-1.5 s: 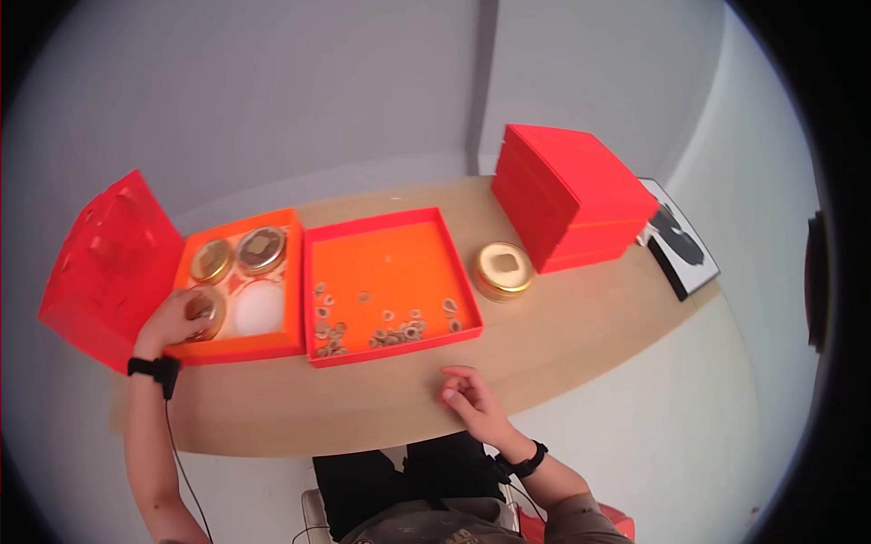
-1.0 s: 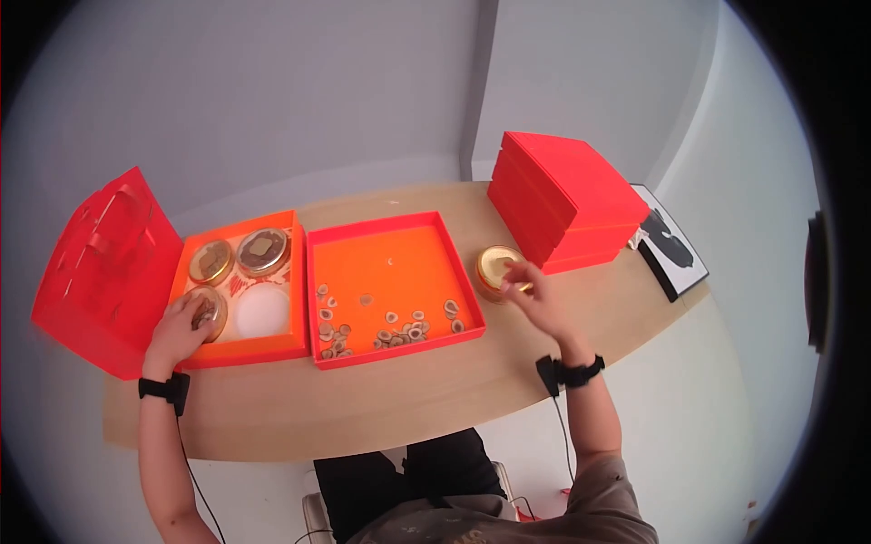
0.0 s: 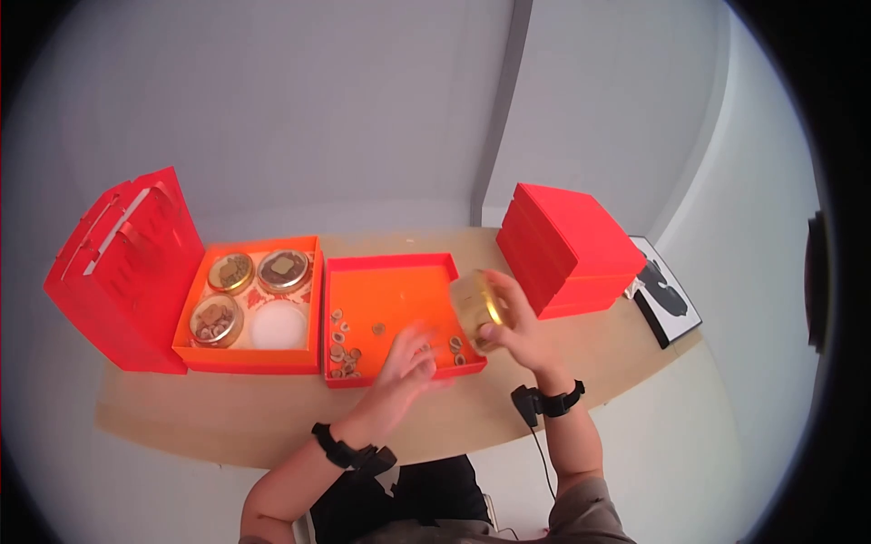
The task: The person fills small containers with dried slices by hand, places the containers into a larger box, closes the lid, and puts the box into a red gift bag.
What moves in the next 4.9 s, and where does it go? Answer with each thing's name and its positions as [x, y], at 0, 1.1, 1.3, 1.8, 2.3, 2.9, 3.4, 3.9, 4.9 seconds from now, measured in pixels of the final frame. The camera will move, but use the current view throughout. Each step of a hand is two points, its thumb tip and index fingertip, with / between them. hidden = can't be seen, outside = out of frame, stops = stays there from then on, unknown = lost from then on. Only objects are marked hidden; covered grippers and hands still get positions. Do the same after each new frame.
round gold container base: [476, 310] [344, 309] [335, 302] [329, 315] [338, 320] [344, 322] [347, 323] stops
clear lid with gold rim: [490, 303] [505, 303] [505, 324] [504, 334] stops
bunch of dried slices: [415, 362] [415, 362] [415, 362] [415, 362] [415, 362] [397, 362] [394, 318] [368, 323] [362, 319]
left hand: [428, 359]/[422, 323] [297, 297]/[354, 280] [291, 290]/[345, 274] [283, 300]/[339, 286] [294, 301]/[350, 291] [294, 308]/[355, 296] [303, 309]/[351, 298] [314, 310]/[358, 299] [311, 307]/[358, 298]
right hand: [482, 328]/[485, 277] [495, 317]/[515, 283] [490, 346]/[509, 303] [492, 351]/[503, 307] [410, 363]/[392, 343] [397, 367]/[406, 361] [405, 322]/[405, 315] [380, 329]/[383, 320] [372, 319]/[369, 305]

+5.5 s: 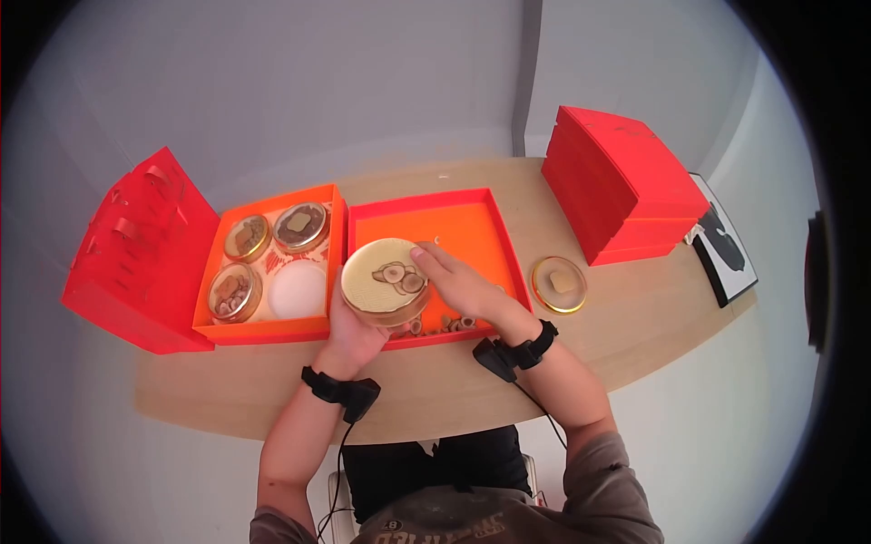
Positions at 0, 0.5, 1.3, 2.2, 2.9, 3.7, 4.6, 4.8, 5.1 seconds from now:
round gold container base: [385, 282] [493, 240] [512, 227] [502, 238] [468, 267] [457, 282] stops
bunch of dried slices: [400, 277] [505, 248] [524, 234] [516, 245] [482, 277] [466, 288] hidden hidden hidden
bunch of dried slices: hidden [451, 321] [496, 310] [413, 317] [413, 311] [443, 256] [453, 272] [447, 278] [461, 283]
left hand: [337, 268]/[391, 261] [401, 237]/[401, 236] [488, 316]/[501, 303] [420, 328]/[423, 282] [413, 328]/[405, 308] [450, 268]/[446, 255] [453, 266]/[458, 257] [451, 280]/[453, 272] [458, 286]/[465, 276]
right hand: [414, 251]/[409, 254] [530, 218]/[511, 217] [548, 213]/[532, 211] [541, 216]/[521, 217] [500, 237]/[484, 237] [481, 250]/[468, 256] stops

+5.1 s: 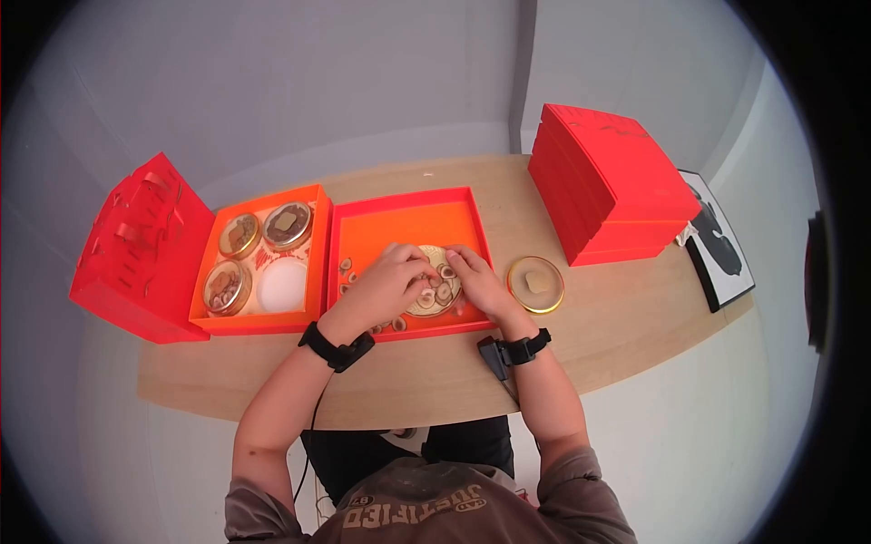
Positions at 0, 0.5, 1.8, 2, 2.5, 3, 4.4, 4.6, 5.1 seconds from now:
round gold container base: [427, 282] [432, 260] [433, 259] [433, 259] [432, 259] [432, 260] [428, 270] stops
bunch of dried slices: [427, 283] [423, 255] hidden hidden hidden hidden hidden hidden hidden
bunch of dried slices: [388, 325] [388, 325] [375, 327] [369, 327] [355, 327] [360, 320] [418, 274] stops
left hand: [425, 285]/[433, 276] [377, 294]/[369, 279] [364, 323]/[379, 320] [356, 326]/[369, 327] [344, 329]/[354, 324] [357, 323]/[359, 311] [421, 286]/[417, 258] [416, 279]/[419, 259] [403, 264]/[406, 253]
right hand: [450, 252]/[441, 255] [461, 242]/[454, 237] [463, 241]/[458, 234] [463, 240]/[458, 233] [462, 240]/[457, 234] [464, 240]/[459, 234] [454, 247]/[445, 245] stops

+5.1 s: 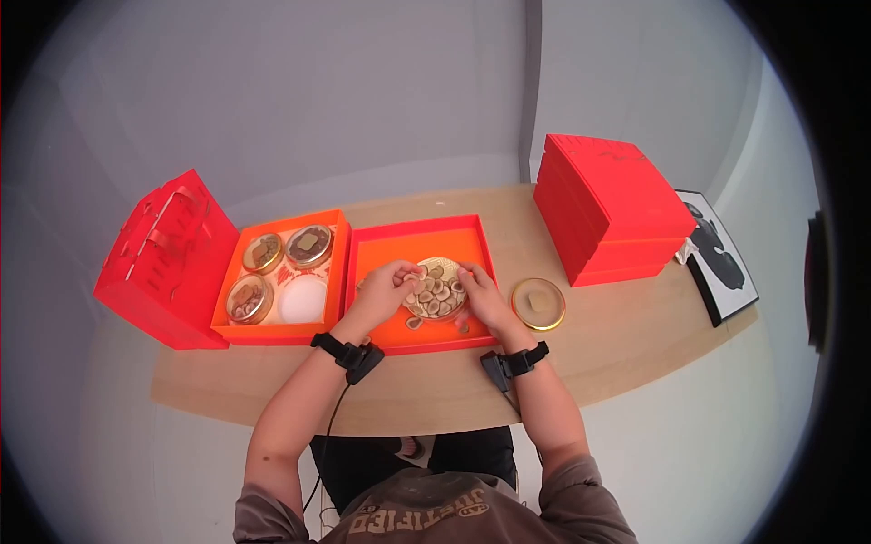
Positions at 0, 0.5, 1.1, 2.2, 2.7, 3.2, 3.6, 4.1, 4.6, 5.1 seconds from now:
round gold container base: [434, 288] [434, 287] [424, 299] stops
left hand: [415, 282]/[417, 273] [415, 272]/[413, 256] [398, 288]/[409, 280] [410, 306]/[405, 279] [414, 312]/[404, 275] [414, 312]/[403, 275] [414, 313]/[403, 275] [403, 301]/[403, 276] stops
right hand: [461, 269]/[453, 267] [461, 268]/[452, 266] [451, 276]/[441, 275] [435, 289]/[440, 275] [432, 297]/[439, 278] [426, 306]/[434, 277] [430, 300]/[438, 277] [431, 296]/[435, 277] stops

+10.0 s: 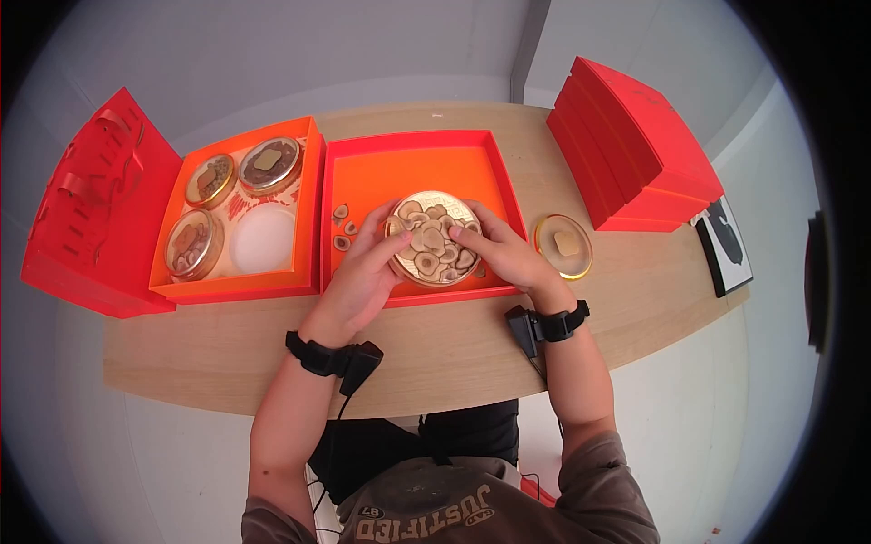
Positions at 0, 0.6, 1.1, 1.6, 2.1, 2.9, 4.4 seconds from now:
round gold container base: [434, 238] [434, 239] [434, 238] [431, 236] [378, 208] [387, 211] [367, 209]
right hand: [453, 225]/[445, 209] [453, 226]/[447, 209] [453, 226]/[446, 208] [459, 219]/[449, 208] [469, 239]/[457, 232] [470, 254]/[468, 238] [417, 266]/[419, 258]

